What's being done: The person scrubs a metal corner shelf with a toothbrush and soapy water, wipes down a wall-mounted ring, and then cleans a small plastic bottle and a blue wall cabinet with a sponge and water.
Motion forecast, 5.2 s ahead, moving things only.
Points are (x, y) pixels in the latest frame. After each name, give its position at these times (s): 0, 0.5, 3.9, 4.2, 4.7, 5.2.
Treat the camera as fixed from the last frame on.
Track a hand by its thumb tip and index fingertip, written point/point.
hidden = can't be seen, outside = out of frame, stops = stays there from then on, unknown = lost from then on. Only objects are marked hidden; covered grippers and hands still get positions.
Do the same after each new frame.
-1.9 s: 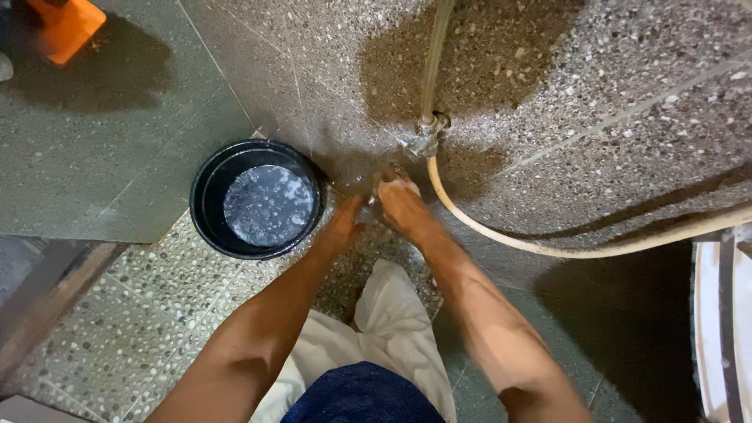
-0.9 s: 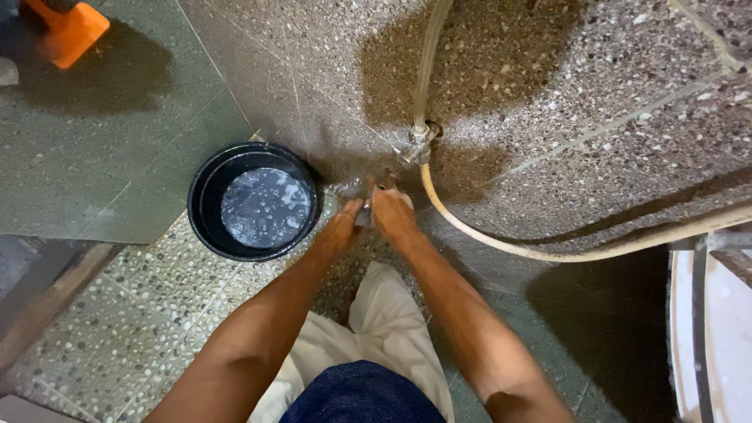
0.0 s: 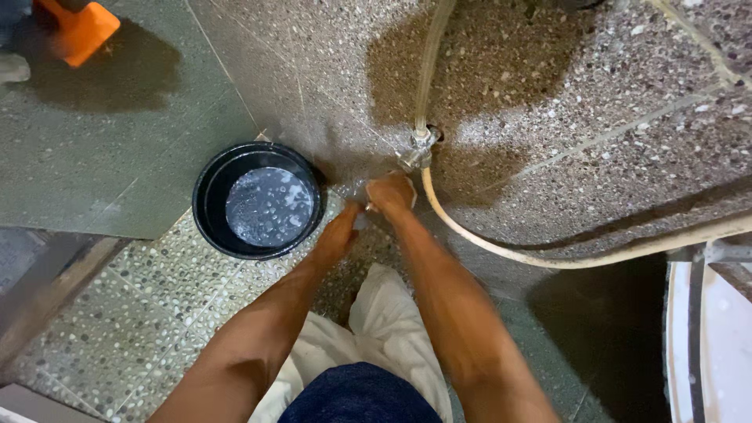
small clear plastic bottle: (360, 219) (327, 220) hidden hidden hidden (20, 106)
metal tap handle: (388, 188) (372, 172) stops
left hand: (357, 234)/(358, 206) (334, 229)/(324, 198) unknown
right hand: (373, 187)/(378, 182) (357, 241)/(366, 224) unknown

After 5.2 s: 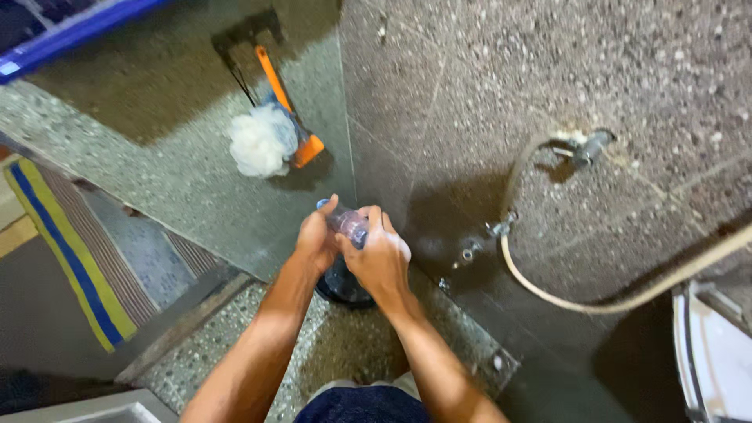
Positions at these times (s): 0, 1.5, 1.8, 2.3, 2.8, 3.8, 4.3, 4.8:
small clear plastic bottle: (345, 222) (404, 306) (422, 285) (430, 275) (431, 274) (431, 278) (420, 281) (418, 280)
metal tap handle: (468, 254) (455, 256) (449, 261) (450, 255) (449, 255) (451, 259) (447, 258) (459, 261)
left hand: (334, 197)/(348, 208) (415, 302)/(412, 281) (425, 290)/(426, 275) (433, 284)/(434, 266) (434, 282)/(434, 265) (440, 279)/(437, 266) (428, 285)/(426, 272) (421, 268)/(417, 262)
right hand: (339, 237)/(360, 214) (441, 255)/(453, 252) (436, 261)/(444, 262) (451, 267)/(441, 252) (451, 269)/(440, 257) (435, 263)/(445, 257) (435, 268)/(452, 254) (415, 299)/(422, 284)

